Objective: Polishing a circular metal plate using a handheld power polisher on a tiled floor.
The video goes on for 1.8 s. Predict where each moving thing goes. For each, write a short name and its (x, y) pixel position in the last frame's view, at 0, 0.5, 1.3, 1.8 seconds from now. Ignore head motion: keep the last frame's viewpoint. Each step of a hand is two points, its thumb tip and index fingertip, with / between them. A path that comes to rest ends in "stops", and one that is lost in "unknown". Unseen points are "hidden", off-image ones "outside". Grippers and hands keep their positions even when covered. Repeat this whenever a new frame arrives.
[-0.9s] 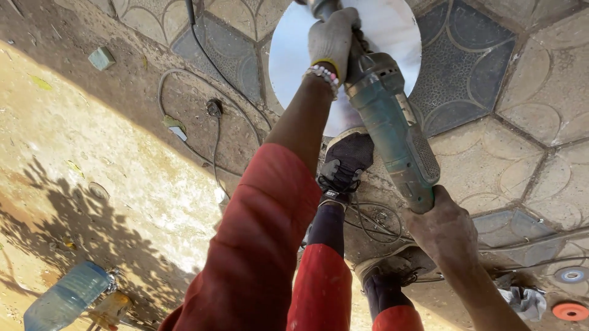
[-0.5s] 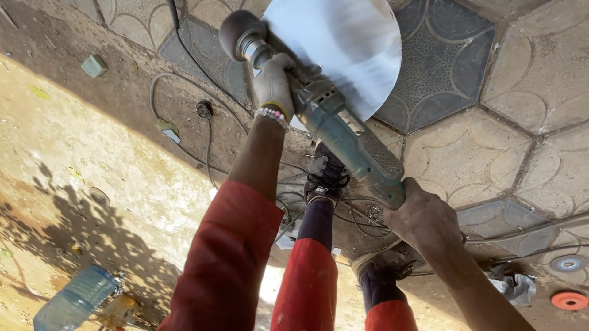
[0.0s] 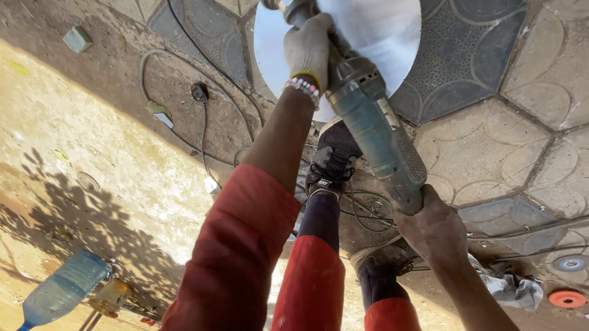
teal handheld power polisher: (362, 103) (367, 101) (384, 98) (361, 99)
left hand: (330, 27)/(325, 29) (358, 12)/(351, 15) (390, 2)/(382, 6) (364, 9)/(358, 11)
right hand: (395, 210)/(413, 196) (372, 215)/(385, 199) (371, 214)/(385, 200) (362, 211)/(375, 198)

